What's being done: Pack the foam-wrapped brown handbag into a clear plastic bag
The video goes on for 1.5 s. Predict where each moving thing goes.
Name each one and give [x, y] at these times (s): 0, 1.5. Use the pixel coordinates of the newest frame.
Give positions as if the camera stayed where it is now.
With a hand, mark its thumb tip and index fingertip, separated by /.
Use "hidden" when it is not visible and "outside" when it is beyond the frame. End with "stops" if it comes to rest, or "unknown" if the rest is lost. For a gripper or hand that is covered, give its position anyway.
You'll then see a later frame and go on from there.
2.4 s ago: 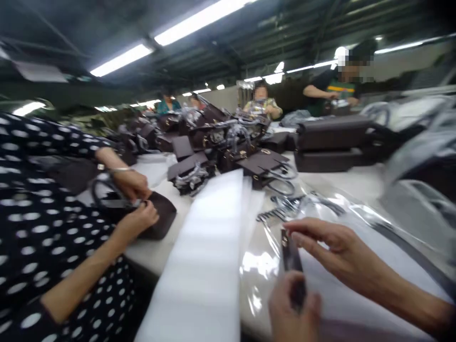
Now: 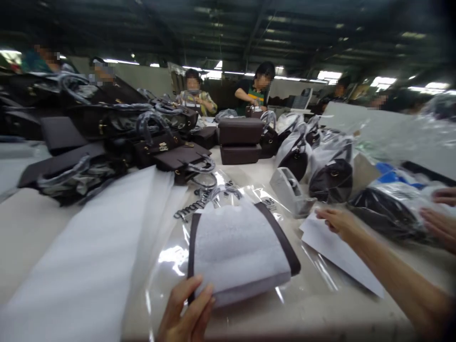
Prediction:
right hand: [313, 209]/[314, 214] [207, 314]/[227, 295]

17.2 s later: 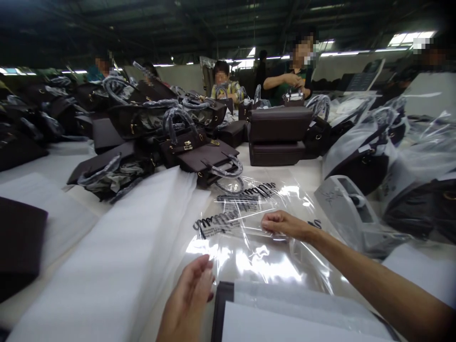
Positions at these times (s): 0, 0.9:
left hand: [212, 255]/[214, 257] [239, 235]/[240, 245]
right hand: [264, 224]/[271, 234] [264, 245]/[272, 253]

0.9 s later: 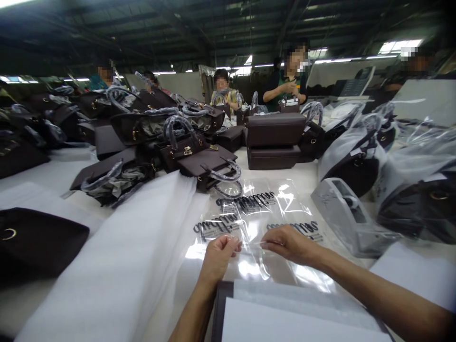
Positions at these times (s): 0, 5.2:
foam-wrapped brown handbag: [296, 302] outside
clear plastic bag with black lettering: [253, 242] [282, 269]
right hand: [262, 246]/[270, 254] outside/[412, 338]

